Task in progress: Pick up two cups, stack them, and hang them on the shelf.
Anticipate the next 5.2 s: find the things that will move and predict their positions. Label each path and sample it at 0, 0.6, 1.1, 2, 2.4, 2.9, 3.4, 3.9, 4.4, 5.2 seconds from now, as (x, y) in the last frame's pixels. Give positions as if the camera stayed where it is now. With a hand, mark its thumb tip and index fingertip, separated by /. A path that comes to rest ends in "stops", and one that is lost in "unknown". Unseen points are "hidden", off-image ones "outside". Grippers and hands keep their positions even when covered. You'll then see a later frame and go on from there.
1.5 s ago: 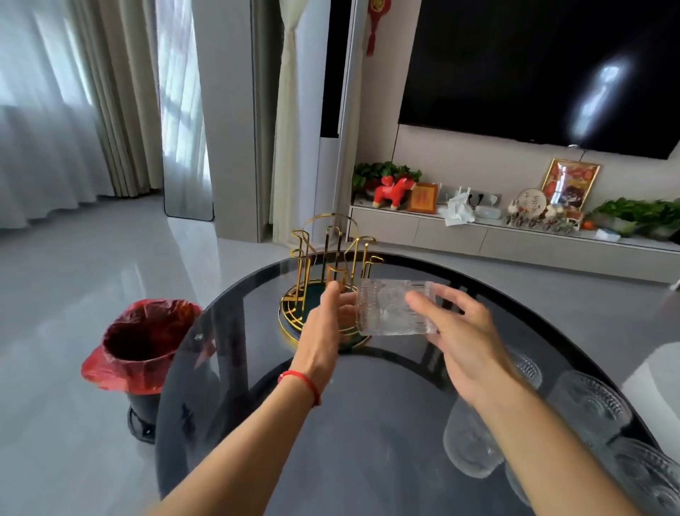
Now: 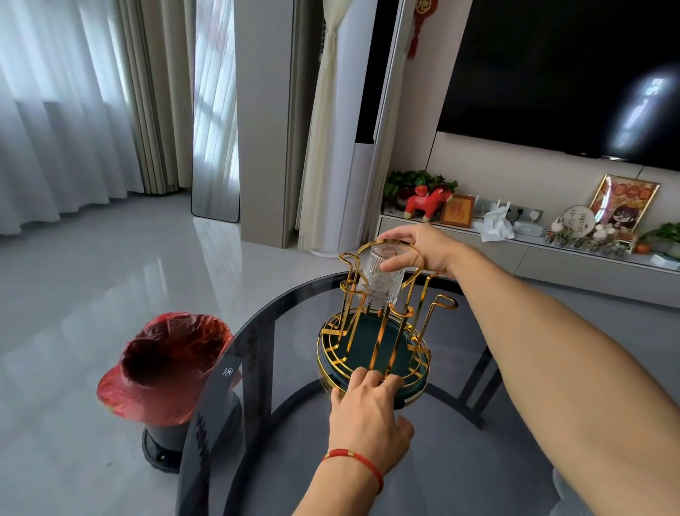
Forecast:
clear ribbed glass cup: outside outside outside (490, 467) (511, 405) (404, 176) (350, 236) (346, 270) (343, 282) (342, 278)
left hand: (406, 413)/(401, 375) (402, 416)/(402, 377) (524, 500)/(518, 455) (546, 488)/(478, 410) (409, 415)/(398, 375) (389, 420)/(393, 374) (390, 420)/(391, 372) (391, 423)/(390, 379) (389, 421)/(390, 378) (458, 487)/(459, 426)
right hand: (382, 272)/(379, 243) (431, 236)/(415, 238) outside/(572, 470) outside/(507, 430) (504, 425)/(532, 361) (392, 167)/(411, 164) (333, 235)/(367, 213) (340, 266)/(351, 234) (334, 263)/(353, 245) (568, 491)/(561, 435)

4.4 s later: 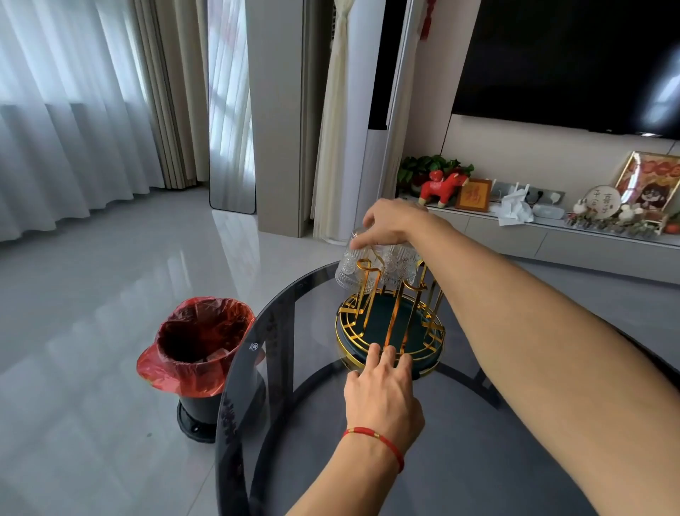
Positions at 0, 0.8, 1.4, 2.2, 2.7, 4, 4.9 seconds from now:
clear ribbed glass cup: hidden hidden (568, 451) (529, 419) (530, 257) (435, 274) (448, 281)
left hand: (405, 389)/(405, 351) (470, 445)/(471, 391) (493, 441)/(489, 427) (436, 385)/(425, 356) (426, 394)/(417, 348) (416, 387)/(416, 356) (524, 489)/(533, 442)
right hand: (350, 243)/(367, 227) (576, 449)/(571, 400) (543, 458)/(556, 391) (506, 412)/(528, 374) (512, 245)/(541, 241) (443, 258)/(462, 245) outside

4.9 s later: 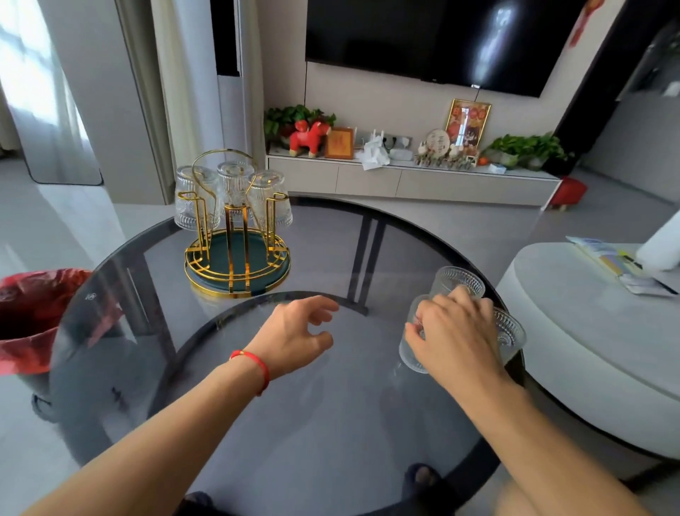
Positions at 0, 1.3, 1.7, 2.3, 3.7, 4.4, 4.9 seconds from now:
clear ribbed glass cup: (423, 335) (340, 279) (298, 206) (213, 198) (207, 228) stops
clear ribbed glass cup: (456, 290) (456, 290) (456, 290) (456, 290) (456, 290) (401, 303) (313, 293)
left hand: (328, 332)/(336, 302) (268, 286)/(264, 275) (280, 316)/(283, 284) (251, 321)/(261, 279) (317, 317)/(322, 288) (345, 328)/(349, 299) (336, 295)/(301, 262)
right hand: (410, 316)/(421, 323) (364, 268)/(343, 271) (310, 189)/(322, 178) (194, 176)/(221, 149) (400, 300)/(407, 277) (385, 294)/(394, 262) (355, 277)/(341, 283)

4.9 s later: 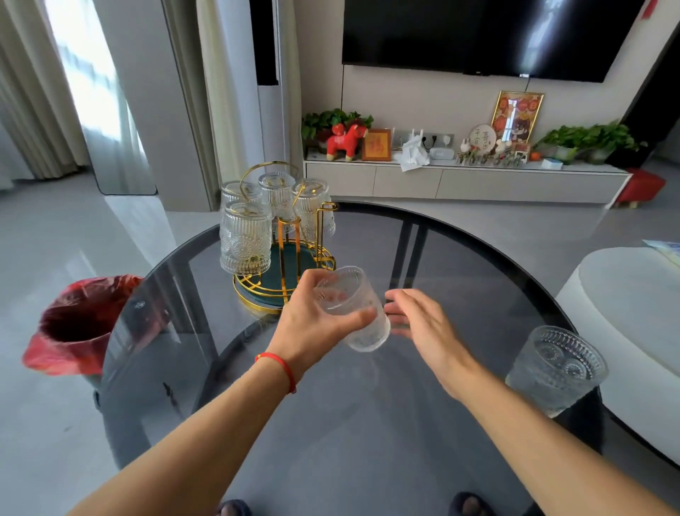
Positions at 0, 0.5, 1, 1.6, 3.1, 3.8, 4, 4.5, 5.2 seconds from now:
clear ribbed glass cup: (353, 309) (351, 258) (335, 193) (321, 228) (322, 222) stops
clear ribbed glass cup: (555, 370) (555, 370) (555, 370) (555, 370) (468, 360) (336, 307) (329, 239) (286, 221) (285, 245)
left hand: (378, 312)/(340, 274) (303, 257)/(313, 254) (306, 314)/(301, 283) (303, 317)/(302, 284) (392, 349)/(395, 329) (310, 258)/(318, 267) (290, 309)/(284, 275) (294, 326)/(290, 295) (295, 331)/(291, 306)
right hand: (398, 291)/(382, 297) (384, 247)/(367, 247) (335, 167)/(372, 150) (308, 214)/(339, 188) (447, 339)/(460, 314) (318, 320)/(344, 271) (308, 252)/(358, 193) (267, 230)/(303, 175) (273, 251)/(293, 203)

